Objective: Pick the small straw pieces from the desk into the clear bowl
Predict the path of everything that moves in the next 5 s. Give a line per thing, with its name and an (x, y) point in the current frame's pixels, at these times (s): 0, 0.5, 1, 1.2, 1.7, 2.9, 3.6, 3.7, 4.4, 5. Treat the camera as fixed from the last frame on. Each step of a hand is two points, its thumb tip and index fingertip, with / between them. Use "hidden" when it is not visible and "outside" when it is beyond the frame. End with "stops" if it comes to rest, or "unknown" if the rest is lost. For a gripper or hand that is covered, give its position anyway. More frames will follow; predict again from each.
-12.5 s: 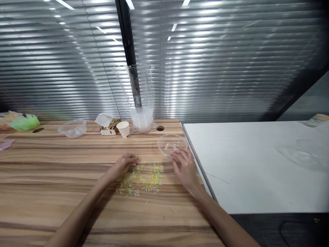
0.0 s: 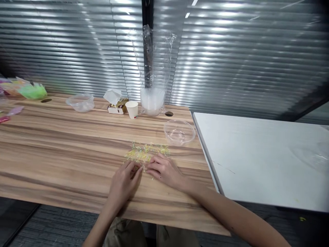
clear plastic bowl: (179, 132) (179, 132) (179, 132) (179, 132) (176, 129) (140, 152) (139, 153) (141, 151) (158, 134) (158, 134)
left hand: (140, 168)/(140, 171) (138, 170)/(141, 168) (140, 171)/(141, 173) (140, 171)/(140, 175) (138, 170)/(138, 175) (125, 172)/(128, 171) (122, 170)/(125, 164) (120, 169)/(120, 162) (139, 170)/(136, 155) (141, 173)/(144, 160)
right hand: (147, 171)/(148, 171) (148, 169)/(148, 172) (149, 169)/(149, 171) (163, 153)/(160, 155) (189, 134)/(185, 134) (156, 173)/(155, 170) (155, 174)/(153, 172) (157, 171)/(154, 168) (167, 153)/(163, 148) (167, 153)/(163, 147)

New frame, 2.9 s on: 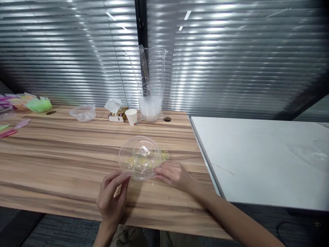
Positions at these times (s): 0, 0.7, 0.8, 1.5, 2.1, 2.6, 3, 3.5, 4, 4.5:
clear plastic bowl: (140, 157) (139, 158) (141, 156) (156, 139) (156, 139) (157, 139) (160, 136) stops
left hand: (126, 177)/(129, 176) (123, 175)/(125, 169) (121, 174)/(121, 167) (140, 176)/(137, 161) (142, 179)/(144, 165) (134, 173)/(136, 164) (132, 150)/(134, 150) (136, 155)/(136, 156) (135, 158)/(136, 158) (137, 161)/(137, 161)
right hand: (156, 177)/(155, 174) (155, 178)/(152, 176) (157, 175)/(154, 172) (166, 158)/(161, 153) (166, 157)/(162, 152) (166, 156)/(162, 151) (169, 151)/(165, 148) stops

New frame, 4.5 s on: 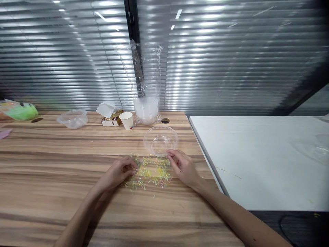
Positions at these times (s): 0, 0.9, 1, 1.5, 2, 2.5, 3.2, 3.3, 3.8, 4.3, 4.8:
clear plastic bowl: (160, 141) (160, 142) (160, 142) (160, 142) (160, 143) (160, 143) (159, 143) (159, 143) (158, 144) (155, 144) (151, 149)
left hand: (134, 170)/(135, 171) (137, 170)/(136, 171) (137, 169)/(136, 170) (136, 169)/(136, 172) (134, 169)/(135, 173) (133, 168)/(134, 174) (132, 162)/(134, 167) (133, 162)/(134, 167) (133, 163)/(135, 168) (135, 164)/(136, 169) (129, 156)/(130, 160)
right hand: (171, 157)/(165, 154) (171, 157)/(165, 154) (171, 157)/(166, 154) (170, 157)/(165, 155) (170, 158)/(166, 154) (170, 158)/(165, 154) (170, 159)/(164, 155) (169, 159)/(164, 156) (169, 160)/(163, 156) (167, 162)/(161, 157) (168, 162)/(161, 160)

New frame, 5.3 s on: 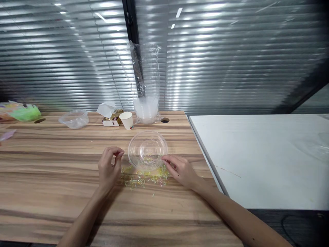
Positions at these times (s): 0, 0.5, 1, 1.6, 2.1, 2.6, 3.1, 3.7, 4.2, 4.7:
left hand: (121, 152)/(122, 154) (127, 154)/(129, 156) (130, 154)/(131, 156) (132, 155)/(133, 155) (133, 155)/(133, 156) stops

